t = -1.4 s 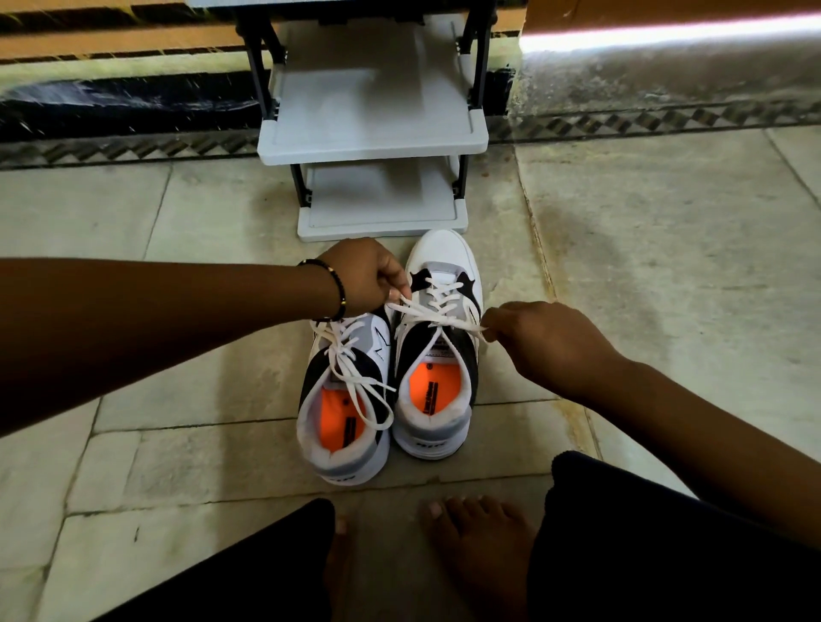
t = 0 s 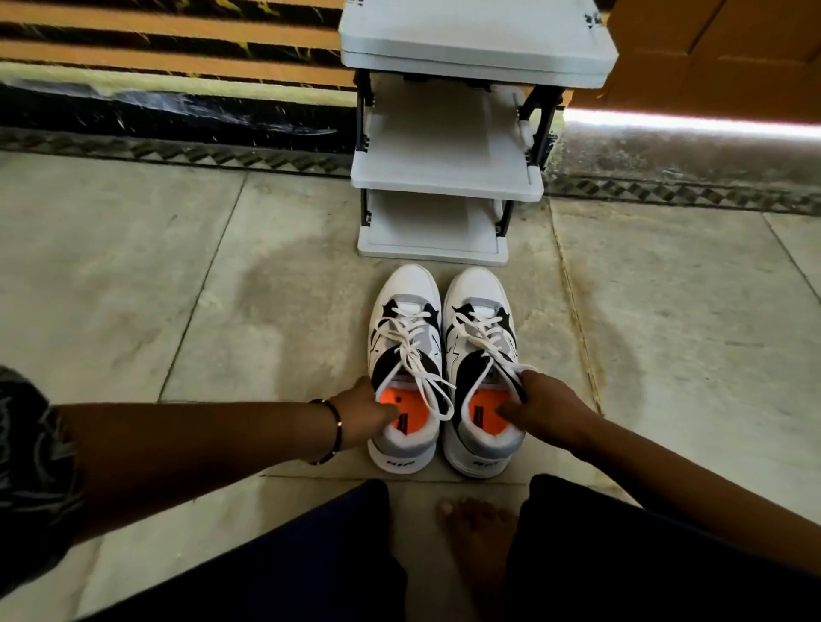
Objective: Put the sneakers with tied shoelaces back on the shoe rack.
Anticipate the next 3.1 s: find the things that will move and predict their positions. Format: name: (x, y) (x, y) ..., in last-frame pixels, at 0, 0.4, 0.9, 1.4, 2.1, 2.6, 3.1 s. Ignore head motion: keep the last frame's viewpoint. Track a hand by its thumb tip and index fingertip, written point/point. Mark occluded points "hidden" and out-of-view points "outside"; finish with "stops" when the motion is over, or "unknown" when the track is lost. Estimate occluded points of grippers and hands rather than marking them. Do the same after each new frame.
white and black sneaker, left foot: (407, 365) (405, 351) (393, 292) outside hidden hidden outside
white and black sneaker, right foot: (481, 368) (474, 347) (471, 291) outside outside outside outside
left hand: (406, 413)/(396, 378) (415, 375)/(400, 345) (395, 324)/(380, 297) outside/(343, 25) unknown
right hand: (498, 407)/(500, 395) (475, 356)/(477, 347) (475, 319)/(474, 285) outside/(609, 0) outside unknown

